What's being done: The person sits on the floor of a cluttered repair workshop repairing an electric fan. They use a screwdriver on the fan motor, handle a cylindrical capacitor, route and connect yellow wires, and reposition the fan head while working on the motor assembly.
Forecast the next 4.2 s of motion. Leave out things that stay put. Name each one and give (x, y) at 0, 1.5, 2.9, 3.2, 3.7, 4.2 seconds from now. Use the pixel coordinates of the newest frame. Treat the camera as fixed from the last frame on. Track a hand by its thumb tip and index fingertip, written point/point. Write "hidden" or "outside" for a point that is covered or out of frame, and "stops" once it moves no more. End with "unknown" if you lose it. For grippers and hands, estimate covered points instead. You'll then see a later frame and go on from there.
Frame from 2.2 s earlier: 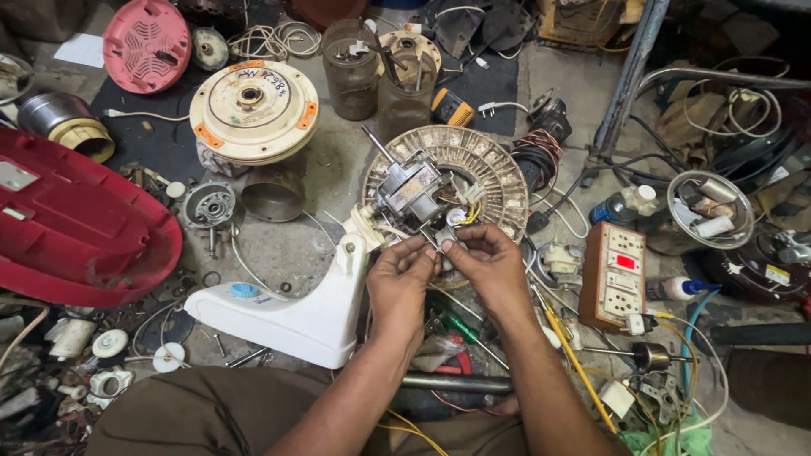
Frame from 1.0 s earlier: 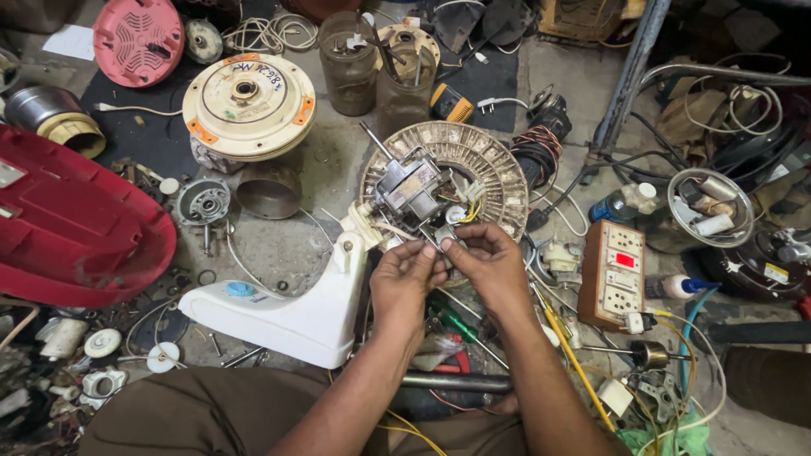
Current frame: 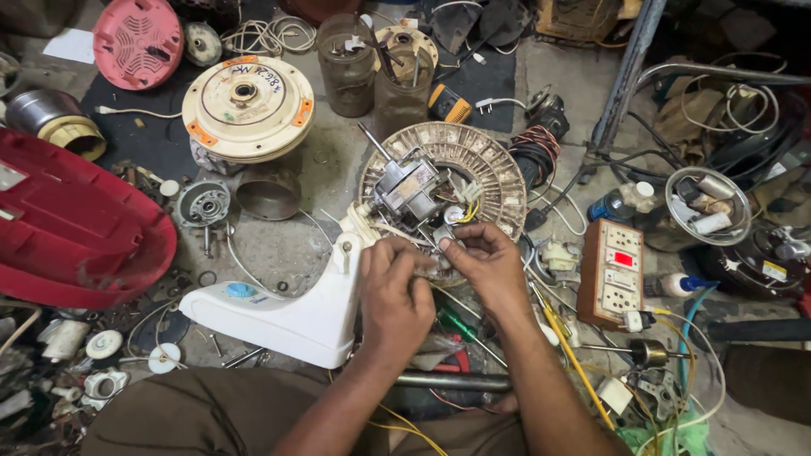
fan motor with white stand: (408, 189) (403, 190) (410, 199) (414, 197) (423, 195) (423, 198)
small silver cylindrical motor: (442, 241) (436, 244) (431, 266) (440, 274) (447, 281) (448, 284)
left hand: (417, 282)/(425, 254) (419, 266)/(407, 237) (407, 274)/(416, 265) (414, 282)/(427, 279) (438, 307)/(437, 290) (439, 300)/(438, 292)
right hand: (446, 245)/(454, 235) (438, 246)/(449, 237) (442, 292)/(439, 253) (455, 294)/(442, 261) (454, 299)/(450, 279) (455, 303)/(453, 274)

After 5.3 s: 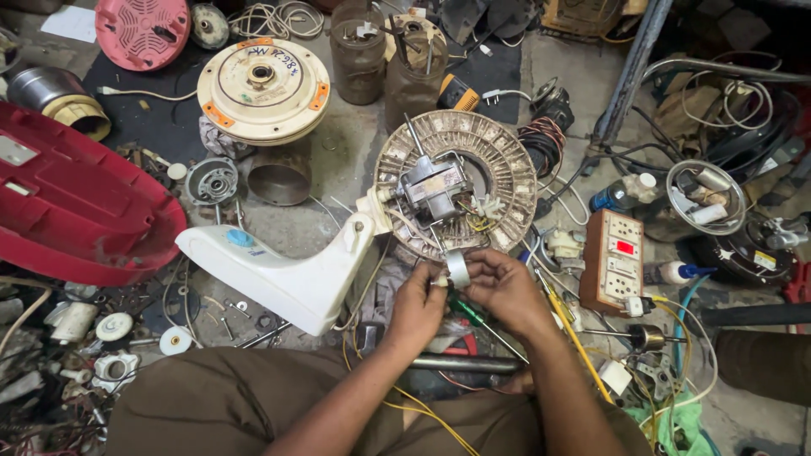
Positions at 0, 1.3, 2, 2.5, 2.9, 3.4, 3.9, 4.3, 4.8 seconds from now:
fan motor with white stand: (435, 186) (442, 185) (451, 167) (455, 170) (456, 172) (457, 172) (458, 173) (456, 174) (454, 181)
small silver cylindrical motor: (457, 269) (460, 247) (482, 226) (485, 232) (483, 235) (485, 233) (489, 242) (485, 241) (477, 251)
left hand: (440, 282)/(445, 277) (439, 251)/(448, 247) (454, 244)/(468, 238) (457, 245)/(469, 242) (459, 247)/(470, 247) (462, 246)/(470, 251) (463, 251)/(472, 255) (462, 254)/(470, 256) (457, 261)/(459, 253)
right hand: (463, 290)/(460, 259) (459, 273)/(470, 233) (482, 248)/(485, 222) (487, 256)/(491, 228) (482, 259)/(488, 230) (486, 258)/(491, 232) (489, 266)/(495, 232) (487, 267)/(494, 233) (474, 278)/(485, 236)

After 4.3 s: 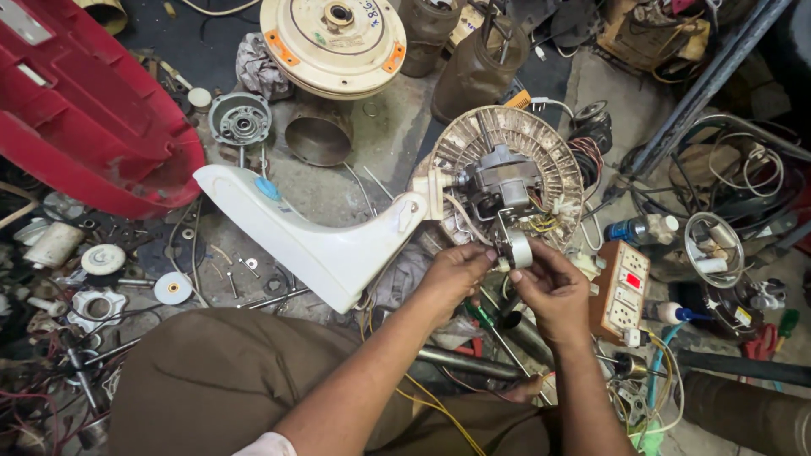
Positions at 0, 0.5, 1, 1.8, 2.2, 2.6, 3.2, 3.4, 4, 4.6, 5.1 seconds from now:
fan motor with white stand: (506, 176) (503, 183) (502, 182) (499, 188) (494, 186) (492, 187) (484, 186) stops
small silver cylindrical motor: (518, 250) (509, 258) (507, 256) (501, 259) (496, 259) (493, 258) (487, 259) stops
left hand: (492, 257)/(497, 260) (486, 263)/(488, 255) (483, 263)/(484, 256) (470, 252)/(469, 254) (473, 256)/(477, 253) (472, 261)/(476, 261) (467, 265)/(469, 264) (465, 265)/(466, 262) (467, 267)/(470, 263) (466, 271)/(467, 261) (466, 277)/(466, 264)
right hand: (516, 276)/(528, 243) (503, 284)/(521, 245) (514, 275)/(513, 246) (509, 276)/(510, 248) (508, 275)/(507, 246) (507, 273)/(506, 246) (502, 274)/(500, 251) stops

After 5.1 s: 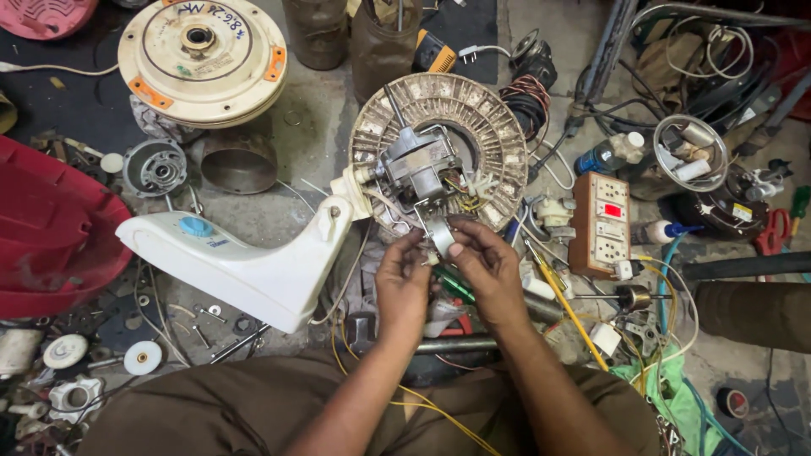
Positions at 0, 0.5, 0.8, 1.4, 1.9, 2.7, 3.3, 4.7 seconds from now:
fan motor with white stand: (418, 162) (425, 156) (422, 158) (406, 164) (412, 162) (400, 173) (397, 177) (397, 181)
small silver cylindrical motor: (440, 237) (451, 232) (448, 235) (427, 243) (434, 238) (417, 249) (423, 254) (425, 261)
yellow-handled screwdriver: (546, 272) (550, 281) (552, 285) (555, 292) (541, 277) (498, 233) (484, 239) (486, 227)
left hand: (431, 257)/(427, 244) (430, 265)/(431, 241) (425, 262)/(428, 237) (449, 268)/(419, 233) (462, 250)/(413, 225) (439, 254)/(401, 229) (401, 257)/(399, 253) (403, 260)/(399, 259)
right hand: (454, 250)/(452, 225) (465, 245)/(461, 223) (456, 246)/(454, 223) (541, 279)/(550, 270) (570, 253)/(587, 262) (497, 243)/(485, 221) (468, 251)/(466, 231) (481, 224)/(484, 208)

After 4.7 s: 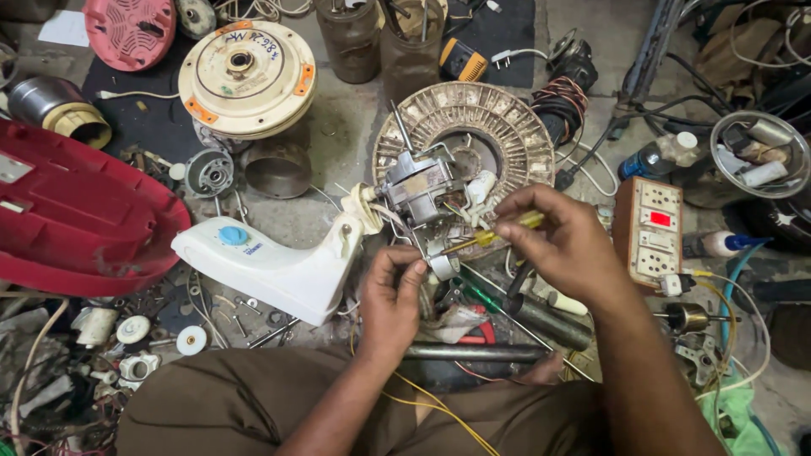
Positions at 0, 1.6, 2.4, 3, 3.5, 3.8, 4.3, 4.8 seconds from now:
fan motor with white stand: (417, 186) hidden hidden (267, 245) (384, 216) (401, 231) (374, 214) (490, 275)
small silver cylindrical motor: (444, 266) hidden hidden (330, 355) (402, 324) (416, 335) (340, 303) (429, 292)
yellow-handled screwdriver: (494, 233) hidden hidden hidden hidden hidden hidden (511, 430)
right hand: (497, 230)/(502, 214) (505, 189)/(498, 196) (417, 170)/(443, 151) (248, 254)/(296, 195) (405, 217)/(426, 175) (427, 224)/(453, 184) (552, 185)/(533, 143) outside/(563, 408)

